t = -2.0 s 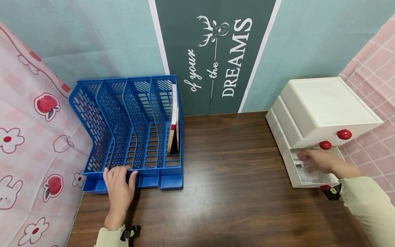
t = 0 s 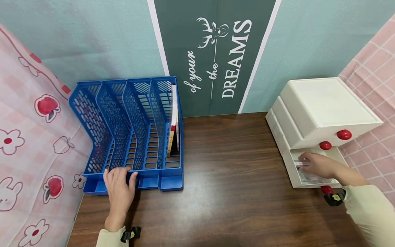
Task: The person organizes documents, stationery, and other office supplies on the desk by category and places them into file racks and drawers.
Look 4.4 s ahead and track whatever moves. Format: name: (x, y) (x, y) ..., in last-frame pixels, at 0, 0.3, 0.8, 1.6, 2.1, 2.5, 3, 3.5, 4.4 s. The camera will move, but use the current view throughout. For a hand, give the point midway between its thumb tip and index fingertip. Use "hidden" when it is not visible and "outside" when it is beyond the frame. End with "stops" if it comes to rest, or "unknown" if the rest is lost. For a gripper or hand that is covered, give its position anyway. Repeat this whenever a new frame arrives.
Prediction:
right hand: (307, 166) (313, 167) (321, 165) (355, 185) (345, 195) (331, 195) (330, 195) (330, 193) (333, 193)

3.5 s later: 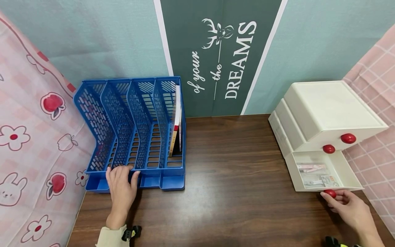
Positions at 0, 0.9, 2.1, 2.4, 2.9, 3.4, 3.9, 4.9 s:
white drawer with red knob: (324, 176) (325, 176) (326, 174) (326, 172) (324, 170) (322, 166) (320, 163) (316, 158)
right hand: (334, 197) (337, 197) (341, 192) (338, 189) (336, 184) (332, 179) (330, 173) (324, 165)

